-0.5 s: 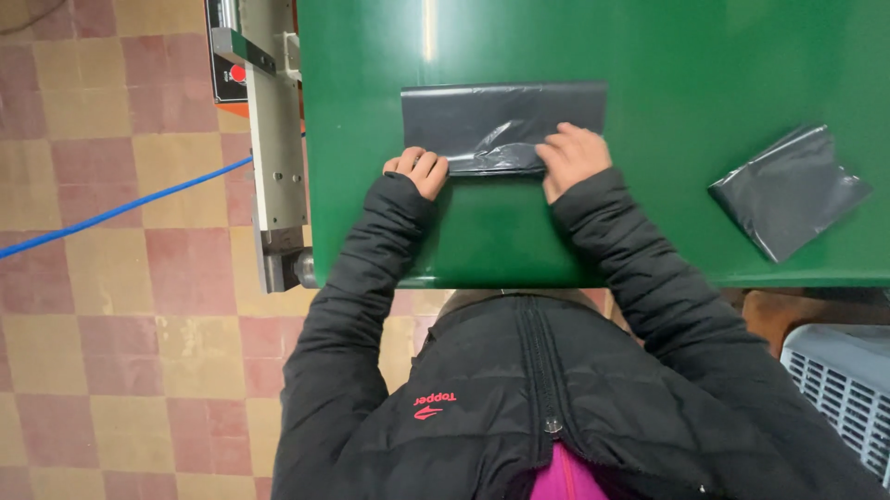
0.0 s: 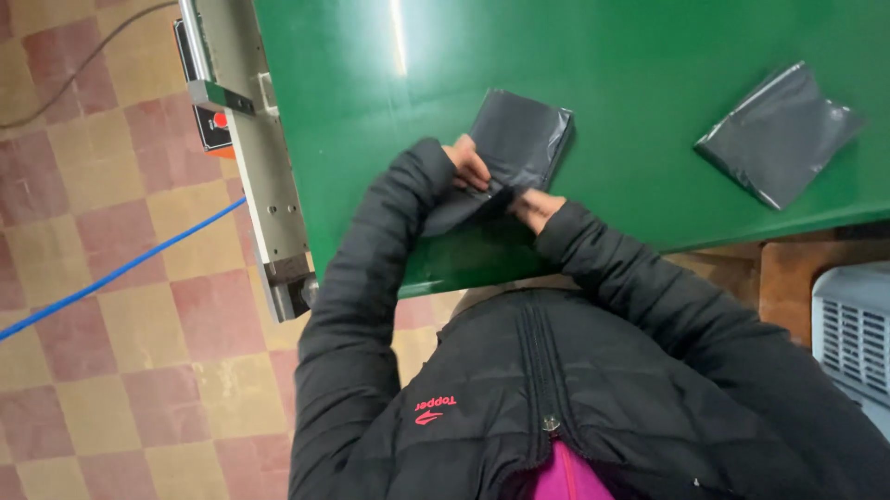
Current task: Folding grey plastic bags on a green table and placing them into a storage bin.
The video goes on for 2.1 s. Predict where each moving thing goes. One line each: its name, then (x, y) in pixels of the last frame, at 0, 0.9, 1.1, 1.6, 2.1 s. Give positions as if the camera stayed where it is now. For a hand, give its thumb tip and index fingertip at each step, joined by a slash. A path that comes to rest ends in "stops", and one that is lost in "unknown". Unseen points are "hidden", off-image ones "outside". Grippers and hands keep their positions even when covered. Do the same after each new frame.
grey plastic bag: (506, 156) (751, 129) (790, 129) (767, 123) outside
grey plastic bag: (779, 135) hidden hidden (776, 129) outside
left hand: (483, 185)/(484, 183) (716, 119)/(686, 105) (775, 98)/(751, 79) (739, 95)/(716, 81) outside
right hand: (517, 207)/(500, 189) (790, 138)/(849, 121) (846, 137)/outside (810, 130)/outside outside

